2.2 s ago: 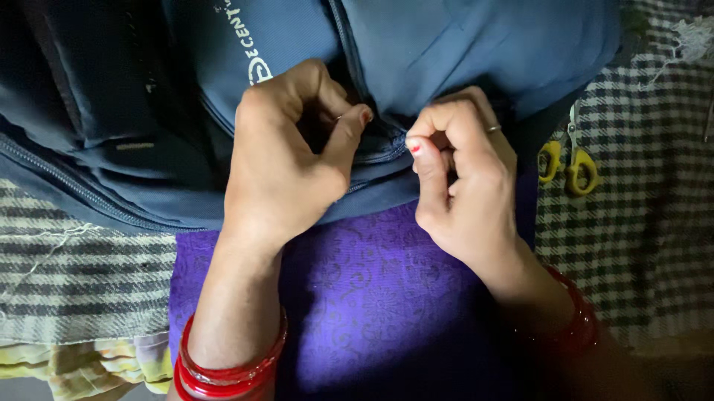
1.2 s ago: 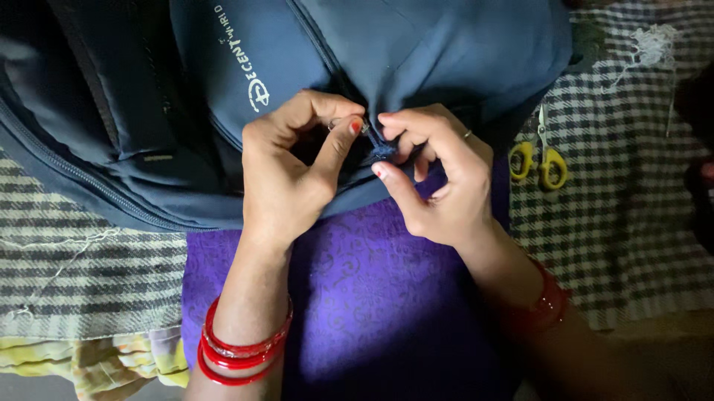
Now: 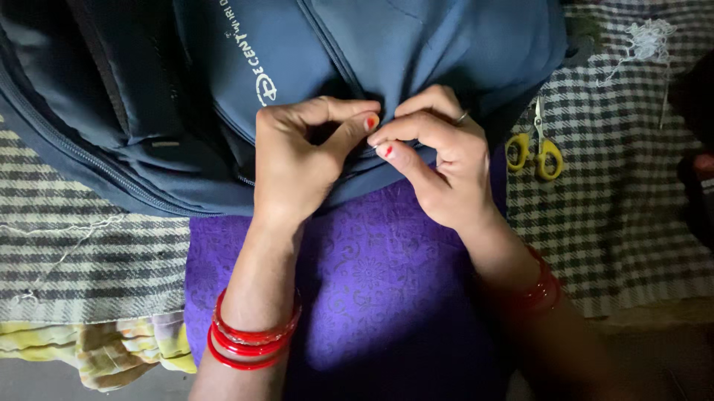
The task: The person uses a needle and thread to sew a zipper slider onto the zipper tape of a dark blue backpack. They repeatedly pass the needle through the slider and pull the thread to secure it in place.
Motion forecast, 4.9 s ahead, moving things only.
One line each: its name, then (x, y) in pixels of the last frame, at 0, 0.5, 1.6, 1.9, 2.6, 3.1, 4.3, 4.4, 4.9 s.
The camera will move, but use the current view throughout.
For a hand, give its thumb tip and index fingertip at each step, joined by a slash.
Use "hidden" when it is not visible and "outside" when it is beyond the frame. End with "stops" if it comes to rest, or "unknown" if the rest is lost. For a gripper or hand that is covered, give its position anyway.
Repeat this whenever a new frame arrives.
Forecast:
metal zipper slider: (374, 141) hidden hidden (430, 138) (375, 119) (328, 103) (374, 130) stops
left hand: (368, 118)/(374, 105) (364, 107)/(370, 102) (383, 108)/(383, 93) (390, 117)/(389, 98) (346, 114)/(349, 89) (370, 156)/(362, 126) (348, 133)/(343, 124) (350, 135)/(344, 126) (356, 137)/(348, 125)
right hand: (378, 142)/(378, 138) (378, 149)/(377, 148) (397, 136)/(409, 118) (399, 120)/(407, 121) (420, 195)/(424, 185) (348, 110)/(337, 91) (380, 129)/(378, 119) (377, 129)/(377, 118) (376, 135)/(374, 121)

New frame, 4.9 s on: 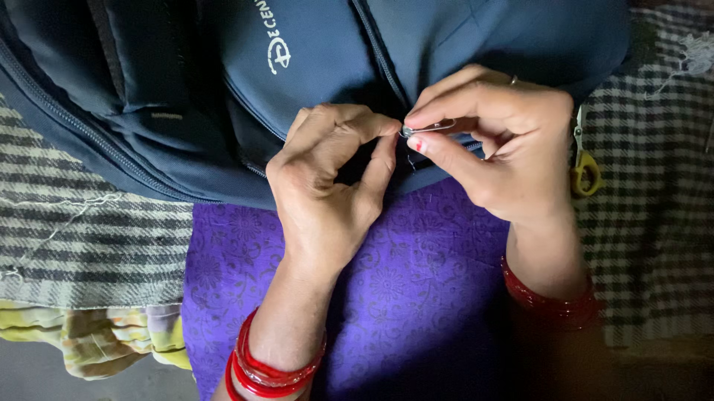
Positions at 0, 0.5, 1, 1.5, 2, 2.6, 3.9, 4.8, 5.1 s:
left hand: (394, 137)/(389, 123) (389, 135)/(385, 122) (390, 135)/(384, 122) (391, 138)/(369, 111) (391, 135)/(366, 122) (385, 132)/(365, 133) (387, 145)/(387, 135) (406, 155)/(408, 133) (393, 142)/(391, 136)
right hand: (418, 135)/(419, 119) (417, 132)/(419, 117) (414, 129)/(418, 112) (402, 123)/(418, 113) (418, 117)/(425, 114) (414, 125)/(415, 120) (418, 130)/(411, 120) (412, 132)/(414, 95) (415, 125)/(420, 91)

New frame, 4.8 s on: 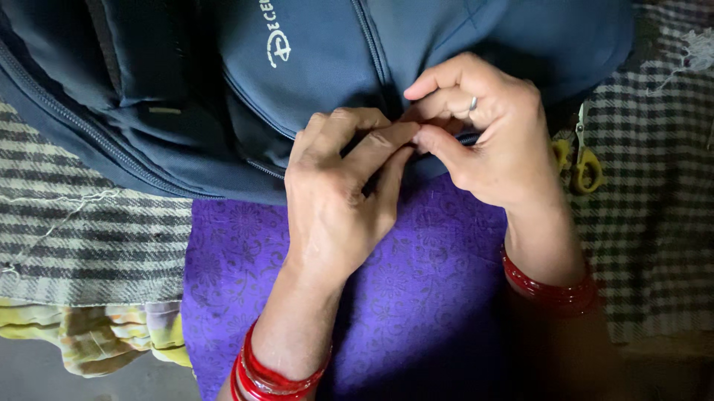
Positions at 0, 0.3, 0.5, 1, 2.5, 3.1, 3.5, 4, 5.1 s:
dark blue backpack: (311, 53) (310, 54) (311, 51) (304, 31) (301, 29) (296, 27) (292, 18) (291, 24) (293, 27)
metal zipper slider: hidden hidden hidden (387, 123) (395, 144) (395, 140) (395, 124) (390, 124) (379, 128)
left hand: (405, 152)/(408, 129) (393, 139)/(390, 132) (389, 135)/(384, 128) (369, 147)/(369, 141) (379, 160)/(379, 156) (380, 156)/(377, 157) (383, 158)/(385, 154) (381, 131)/(377, 139) (374, 151)/(371, 150)
right hand: (412, 129)/(414, 92) (414, 122)/(420, 88) (410, 119)/(425, 89) (393, 112)/(409, 100) (410, 147)/(411, 137) (405, 146)/(414, 141) (405, 131)/(411, 126) (406, 135)/(408, 124) (390, 128)/(393, 128)

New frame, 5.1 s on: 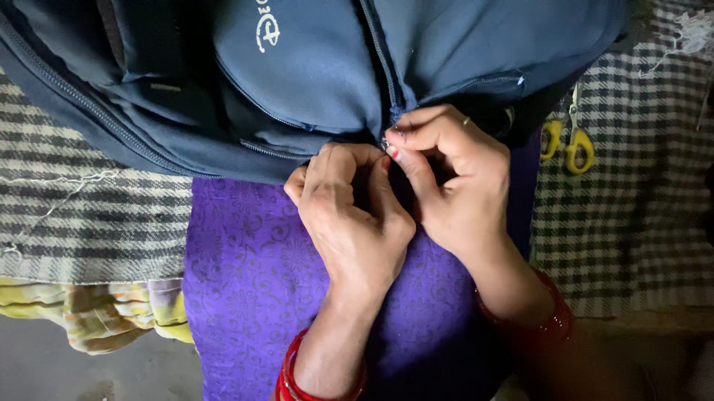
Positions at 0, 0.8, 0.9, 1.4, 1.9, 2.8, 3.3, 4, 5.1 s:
dark blue backpack: (301, 40) (293, 36) (301, 37) (297, 31) (294, 34) (295, 42) (293, 16) (309, 3) (325, 26)
metal zipper slider: (386, 143) (366, 114) (388, 121) (390, 123) (389, 121) (411, 124) (424, 125) (413, 110) (419, 122)
left hand: (380, 166)/(378, 166) (404, 176)/(391, 168) (389, 163)/(386, 159) (380, 140)/(373, 126) (381, 146)/(378, 145) (389, 150)/(383, 144) (358, 108)/(371, 75) (390, 118)/(394, 98) (393, 125)/(394, 116)
right hand: (396, 143)/(400, 144) (389, 125)/(396, 117) (398, 120)/(399, 113) (401, 126)/(403, 117) (398, 121)/(402, 117) (399, 128)/(379, 110) (406, 129)/(400, 100) (427, 118)/(432, 110) (423, 123)/(430, 114)

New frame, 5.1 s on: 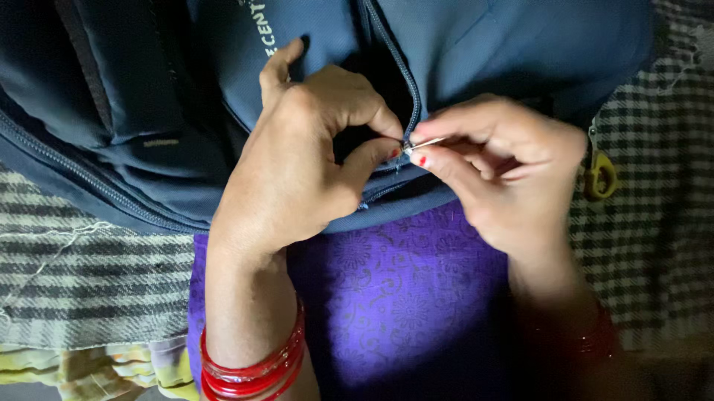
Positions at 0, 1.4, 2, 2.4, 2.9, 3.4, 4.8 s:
metal zipper slider: (417, 146) (423, 129) (421, 130) (416, 125) (405, 127) (408, 138) (417, 113)
left hand: (391, 150)/(391, 142) (408, 148)/(399, 132) (398, 150)/(392, 151) (396, 149)/(386, 145) (396, 145)/(388, 141) (400, 155)/(388, 145) (406, 131)/(398, 128)
right hand: (422, 146)/(428, 137) (433, 143)/(436, 140) (430, 128)/(436, 139) (433, 131)/(433, 133) (424, 142)/(425, 128) (454, 134)/(451, 91) (425, 129)/(431, 131)

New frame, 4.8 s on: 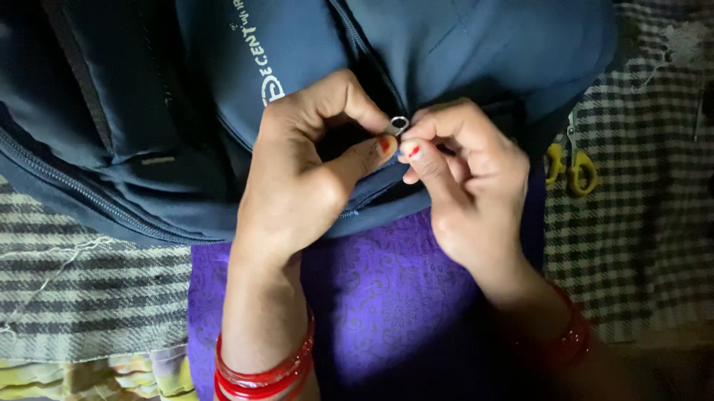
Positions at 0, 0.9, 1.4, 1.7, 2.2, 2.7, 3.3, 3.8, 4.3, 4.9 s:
metal zipper slider: (396, 127) (382, 131) (373, 131) (377, 129) (377, 123) (374, 123) (390, 115) (380, 118) (370, 115) (390, 124)
left hand: (387, 144)/(379, 142) (375, 150)/(362, 144) (369, 150)/(364, 137) (374, 147)/(362, 142) (368, 142)/(358, 138) (371, 140)/(359, 138) (375, 136)/(374, 134) (380, 131)/(367, 132) (369, 131)/(357, 130) (378, 142)/(383, 129)
right hand: (405, 141)/(411, 143) (436, 132)/(419, 120) (388, 153)/(387, 140) (401, 143)/(405, 149) (416, 142)/(416, 150) (403, 157)/(401, 126) (419, 133)/(418, 139) (411, 136)/(412, 135) (396, 157)/(401, 128) (401, 141)/(399, 135)

